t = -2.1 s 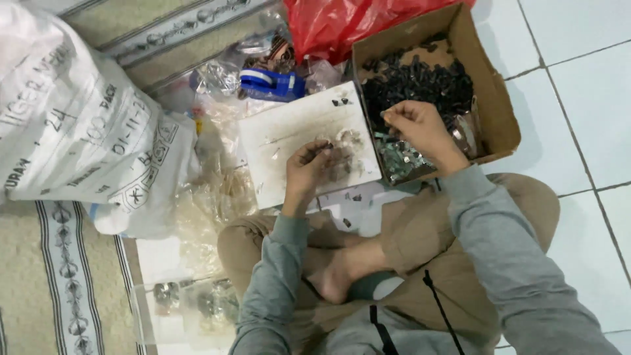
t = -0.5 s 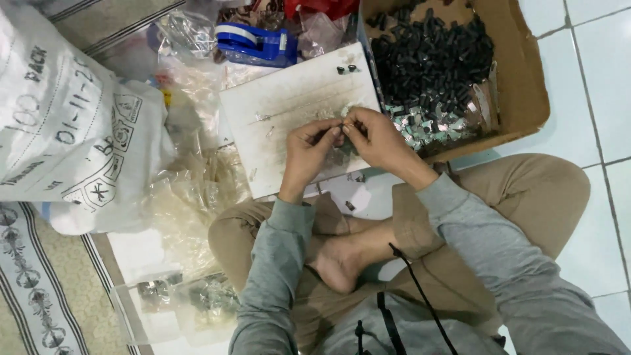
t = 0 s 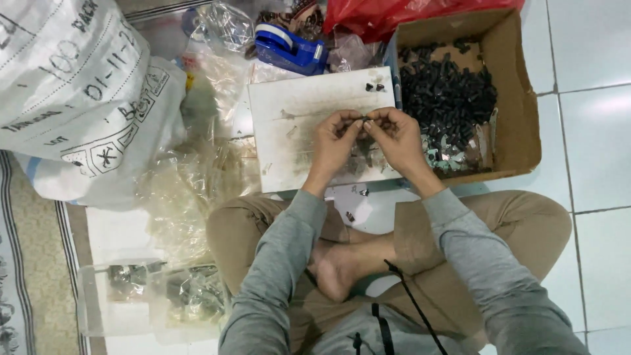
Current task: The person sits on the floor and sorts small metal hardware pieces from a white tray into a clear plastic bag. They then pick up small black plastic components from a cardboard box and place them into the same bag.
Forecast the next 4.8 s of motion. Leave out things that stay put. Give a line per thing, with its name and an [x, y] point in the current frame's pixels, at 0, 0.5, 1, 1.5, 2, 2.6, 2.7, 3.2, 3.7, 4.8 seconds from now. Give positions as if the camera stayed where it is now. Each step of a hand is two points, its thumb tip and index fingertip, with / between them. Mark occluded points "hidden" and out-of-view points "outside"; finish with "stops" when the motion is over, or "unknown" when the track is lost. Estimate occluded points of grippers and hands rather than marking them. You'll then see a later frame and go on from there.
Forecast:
small black plastic piece: [364, 118] [360, 88] stops
small black plastic piece: hidden hidden hidden hidden hidden hidden hidden hidden [436, 118] [374, 145]
left hand: [360, 121]/[362, 113] [356, 121]/[347, 90] [358, 125]/[351, 93] [383, 137]/[384, 132] [438, 133]/[444, 124] [450, 106]/[443, 112] [449, 102]/[445, 115] [442, 101]/[439, 102] [444, 116]/[445, 117] [370, 147]/[372, 138]
right hand: [366, 124]/[367, 116] [360, 92]/[361, 87] [357, 96]/[357, 85] [475, 123]/[482, 112] [466, 137]/[463, 128] [477, 125]/[470, 121] [469, 127]/[467, 126] [455, 128]/[450, 124] [479, 111]/[476, 117] [395, 144]/[390, 144]

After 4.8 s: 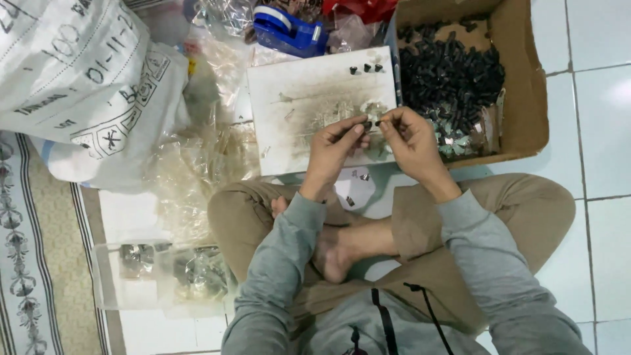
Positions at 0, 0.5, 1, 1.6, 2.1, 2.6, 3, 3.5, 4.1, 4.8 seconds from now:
small black plastic piece: [366, 124] [372, 123] [373, 126] [374, 118] [360, 107] [349, 68] [347, 71] [329, 66] [338, 66] [345, 70]
small metal clip: [378, 123] [379, 122] [376, 123] [381, 112] [365, 106] hidden hidden hidden hidden hidden
left hand: [361, 127]/[364, 118] [367, 126]/[368, 117] [368, 129]/[370, 119] [366, 120]/[369, 110] [358, 114]/[354, 98] [345, 104]/[331, 78] [347, 105]/[335, 77] [343, 106]/[330, 80] [343, 71]/[337, 63] [344, 75]/[347, 64]
right hand: [386, 122]/[381, 123] [384, 120]/[382, 124] [383, 124]/[378, 130] [395, 114]/[386, 111] [372, 103]/[372, 100] [342, 72]/[344, 69] [343, 77]/[343, 71] [398, 77]/[399, 69] [431, 70]/[432, 68] [429, 70]/[428, 65]

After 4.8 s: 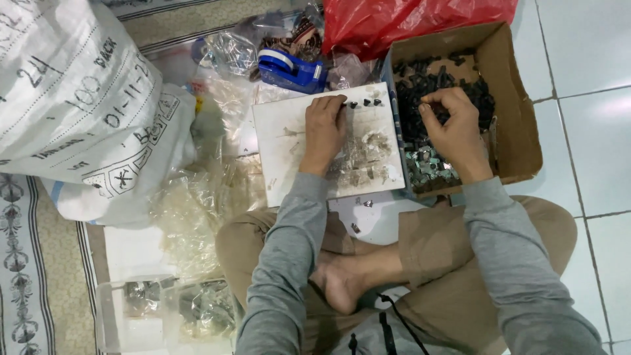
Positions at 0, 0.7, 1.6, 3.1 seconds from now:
left hand: [344, 109]/[347, 100] [357, 108]/[351, 91] [433, 129]/[438, 122] [437, 111]/[434, 101]
right hand: [424, 105]/[423, 101] [466, 102]/[470, 95] [456, 121]/[452, 118] [449, 102]/[446, 103]

